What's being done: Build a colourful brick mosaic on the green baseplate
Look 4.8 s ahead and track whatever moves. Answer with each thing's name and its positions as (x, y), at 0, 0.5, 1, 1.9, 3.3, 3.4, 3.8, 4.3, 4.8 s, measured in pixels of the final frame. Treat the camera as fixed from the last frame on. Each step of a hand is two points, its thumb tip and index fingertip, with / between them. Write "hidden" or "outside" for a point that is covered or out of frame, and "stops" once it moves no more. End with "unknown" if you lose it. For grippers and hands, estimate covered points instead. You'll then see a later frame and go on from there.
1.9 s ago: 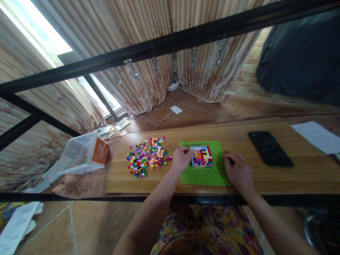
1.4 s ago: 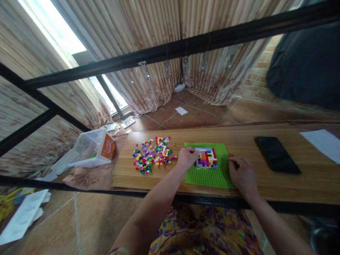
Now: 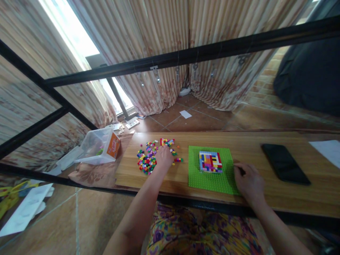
white brick: (171, 150) (196, 160) (202, 162) (203, 163) (201, 161) stops
left hand: (168, 153)/(167, 150) (194, 164)/(197, 163) (205, 167)/(203, 163) (203, 168)/(205, 159) (198, 156)/(197, 155) (185, 152)/(185, 150) (158, 144)/(161, 136) (160, 145)/(161, 141) (162, 147)/(165, 146)

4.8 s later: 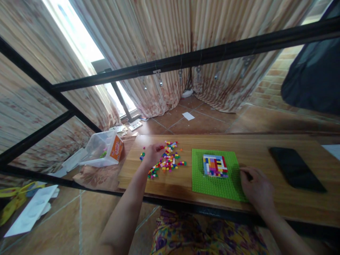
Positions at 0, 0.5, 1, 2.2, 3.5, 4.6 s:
long red brick: (160, 147) (185, 165) (182, 185) (171, 177) (204, 158) (206, 162)
small yellow brick: hidden (190, 166) (186, 191) hidden hidden hidden
left hand: (165, 150)/(168, 149) (186, 166)/(187, 165) (186, 185)/(182, 183) (172, 178)/(171, 174) (207, 160)/(206, 159) (209, 162)/(204, 165)
right hand: (243, 172)/(240, 171) (243, 170)/(240, 169) (183, 185)/(182, 186) (177, 175)/(175, 174) (226, 175)/(223, 173) (233, 171)/(232, 170)

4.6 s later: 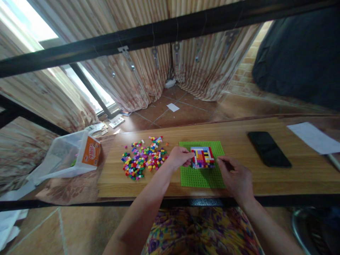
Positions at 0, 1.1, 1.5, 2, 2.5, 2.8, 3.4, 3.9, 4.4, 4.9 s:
small pale brick: hidden hidden hidden (154, 167) (168, 161) (187, 160) (189, 160) (189, 158) (188, 158) (188, 162)
left hand: (195, 154)/(191, 159) (196, 155)/(194, 156) (187, 161)/(190, 162) (156, 169)/(159, 164) (168, 163)/(170, 161) (186, 161)/(190, 161) (189, 162)/(190, 163) (187, 157)/(188, 160) (189, 158)/(189, 161) (175, 165)/(178, 165)
right hand: (219, 161)/(217, 160) (214, 153)/(210, 147) (208, 150)/(205, 145) (206, 148)/(202, 145) stops

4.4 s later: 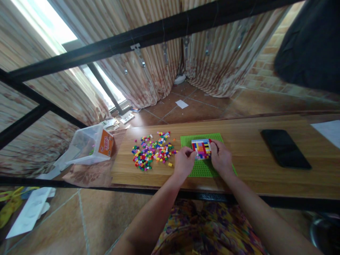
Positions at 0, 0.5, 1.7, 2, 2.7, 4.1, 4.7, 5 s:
small yellow brick: (170, 164) hidden (187, 174) (193, 179) (202, 156) (198, 151) (197, 150) (199, 152)
left hand: (196, 153)/(195, 156) (181, 160)/(185, 159) (188, 174)/(189, 178) (195, 181)/(194, 181) (182, 171)/(180, 173) (186, 177)/(189, 166) stops
right hand: (213, 144)/(209, 141) (215, 144)/(210, 142) (195, 178)/(190, 172) (196, 182)/(189, 178) (205, 155)/(203, 155) (200, 151)/(202, 151) (200, 150)/(201, 150) (211, 151)/(210, 150)

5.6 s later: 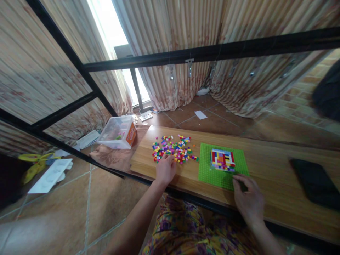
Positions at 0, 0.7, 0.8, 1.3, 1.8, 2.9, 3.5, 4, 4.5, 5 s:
small orange brick: hidden (182, 158) (192, 169) (221, 176) (221, 164) (226, 163) (223, 165) hidden hidden hidden
small green brick: (198, 159) (198, 159) (198, 159) (198, 159) (198, 159) hidden (196, 158) (207, 176) (213, 184) (233, 178)
magenta brick piece: (194, 158) (194, 158) (194, 158) (194, 158) (194, 158) hidden hidden (203, 176) (209, 184) (190, 168)
left hand: (173, 162)/(175, 160) (182, 162)/(186, 162) (193, 171)/(197, 171) (210, 180)/(213, 170) (210, 175)/(215, 161) (200, 167)/(204, 157) (194, 159)/(196, 159) (207, 180)/(208, 179) (215, 186)/(211, 185) (195, 171)/(195, 170)
right hand: (235, 180)/(233, 179) (232, 180)/(231, 178) (224, 183)/(222, 178) (227, 178)/(221, 177) (226, 163)/(223, 164) (229, 163)/(231, 161) (239, 170)/(239, 170) (210, 177)/(208, 175) (213, 184)/(210, 186) (234, 178)/(230, 176)

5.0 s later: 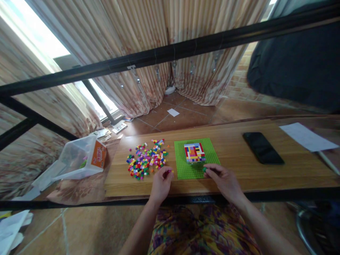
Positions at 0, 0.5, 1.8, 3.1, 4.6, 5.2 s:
small green brick: (205, 169) (200, 156) (198, 154) (198, 157) stops
magenta brick piece: (169, 171) (168, 171) (169, 172) (170, 172) (166, 167) (169, 161)
left hand: (174, 173)/(174, 172) (171, 172)/(173, 172) (171, 173)/(173, 172) (170, 173)/(170, 173) (166, 172)/(165, 170) (151, 172)/(152, 166)
right hand: (206, 169)/(203, 167) (201, 157)/(200, 156) (198, 153)/(201, 149) (171, 173)/(170, 175) (168, 167)/(167, 168) (169, 160)/(166, 158)

